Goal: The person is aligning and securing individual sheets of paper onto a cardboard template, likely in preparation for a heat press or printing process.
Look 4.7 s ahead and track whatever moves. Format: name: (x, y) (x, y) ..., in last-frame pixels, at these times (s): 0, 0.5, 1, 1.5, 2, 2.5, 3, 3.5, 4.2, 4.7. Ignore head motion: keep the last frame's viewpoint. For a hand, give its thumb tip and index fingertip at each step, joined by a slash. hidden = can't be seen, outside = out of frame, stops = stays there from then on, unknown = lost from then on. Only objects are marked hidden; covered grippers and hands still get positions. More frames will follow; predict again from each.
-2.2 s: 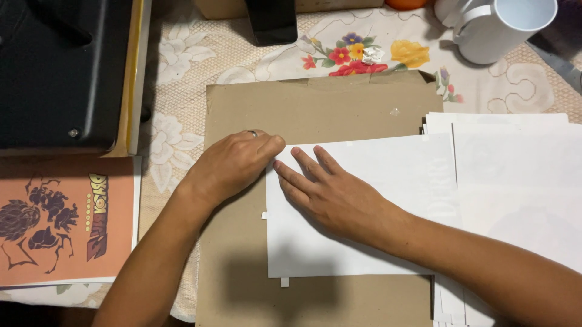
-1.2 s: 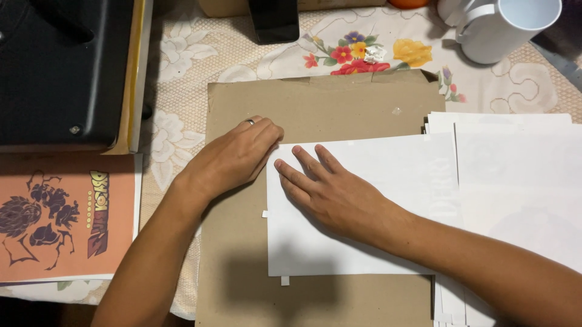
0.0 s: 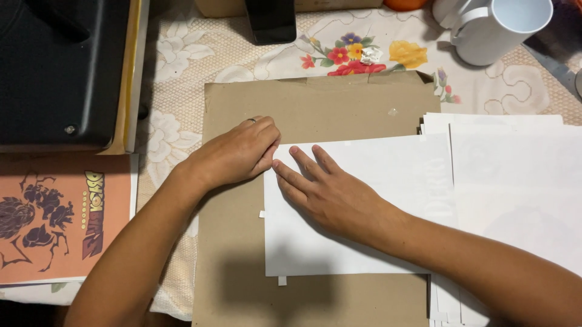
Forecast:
left hand: (273, 147)/(269, 147) (276, 149)/(276, 152) (277, 151)/(275, 147) (271, 148)/(270, 155) (269, 145)/(269, 151) (270, 145)/(268, 158) (268, 148)/(268, 158) stops

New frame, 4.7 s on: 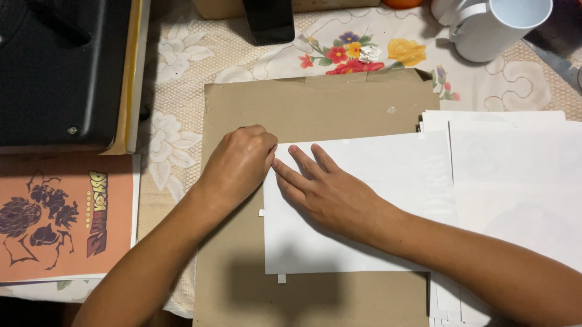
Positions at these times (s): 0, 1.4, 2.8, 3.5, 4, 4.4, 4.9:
white paper sheet with tape tabs: (357, 203) (357, 203) (357, 203) (357, 203) (357, 203) (357, 203) (349, 195)
left hand: (269, 146)/(266, 161) (267, 146)/(269, 153) (281, 142)/(271, 146) (269, 134)/(263, 143) (276, 136)/(267, 143) (275, 135)/(267, 142) (262, 128)/(254, 133)
right hand: (310, 200)/(277, 180) (311, 200)/(276, 180) (310, 201)/(278, 181) (308, 201)/(277, 181) (309, 200)/(278, 181) (314, 192)/(281, 174) (369, 150)/(357, 111)

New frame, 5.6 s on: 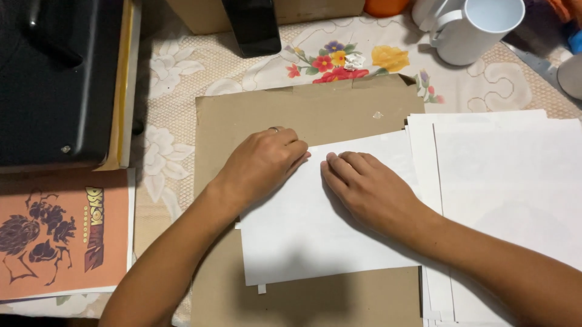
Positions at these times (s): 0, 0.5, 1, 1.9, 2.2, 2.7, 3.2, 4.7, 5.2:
left hand: (301, 152)/(301, 153) (300, 148)/(302, 154) (303, 150)/(300, 165) (303, 148)/(300, 165) (301, 144)/(298, 160) (303, 149)/(302, 167) (296, 147)/(296, 164) (303, 148)/(302, 163) (305, 146)/(304, 163)

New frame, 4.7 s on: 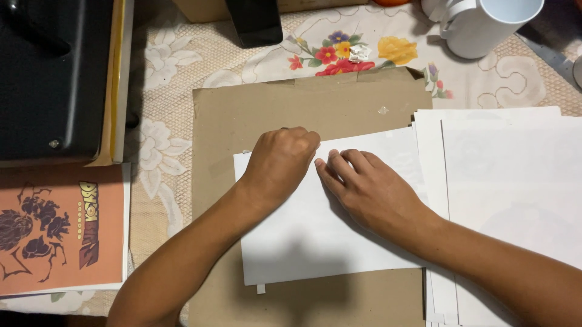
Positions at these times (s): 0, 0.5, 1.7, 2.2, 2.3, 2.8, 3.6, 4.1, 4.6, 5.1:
left hand: (305, 141)/(303, 158) (306, 140)/(305, 157) (304, 138)/(306, 145) (311, 143)/(308, 156) (310, 146)/(308, 157) (307, 138)/(306, 148) (314, 140)/(309, 147) (311, 135)/(310, 144) (310, 133)/(310, 142) (304, 137)/(299, 134)
right hand: (344, 186)/(328, 172) (344, 188)/(327, 173) (343, 188)/(326, 173) (345, 187)/(329, 173) (345, 187)/(330, 173) (345, 188)/(327, 173) (343, 187)/(327, 172) (343, 187)/(326, 173) (345, 189)/(327, 172) (352, 175)/(333, 156)

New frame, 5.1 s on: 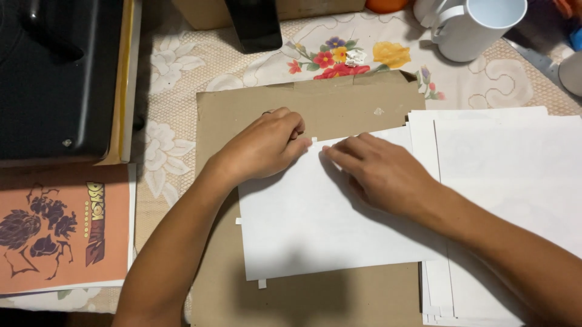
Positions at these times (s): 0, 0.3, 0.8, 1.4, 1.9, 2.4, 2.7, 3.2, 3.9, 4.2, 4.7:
white paper sheet with tape tabs: (336, 202) (333, 204) (333, 204) (334, 159) (342, 221) (326, 222) stops
left hand: (302, 137)/(298, 135) (300, 193)/(289, 149) (301, 192)/(291, 152) (271, 139)/(274, 105) (237, 174)/(235, 188) (256, 198)/(259, 202) (248, 181)/(256, 179) (315, 163)/(307, 134) stops
right hand: (348, 174)/(330, 156) (400, 152)/(408, 86) (411, 172)/(419, 116) (422, 183)/(406, 149) outside outside/(331, 302) (361, 287)/(343, 259) (331, 128)/(328, 113) (320, 128)/(319, 125) (322, 131)/(323, 129) (329, 142)/(325, 138)

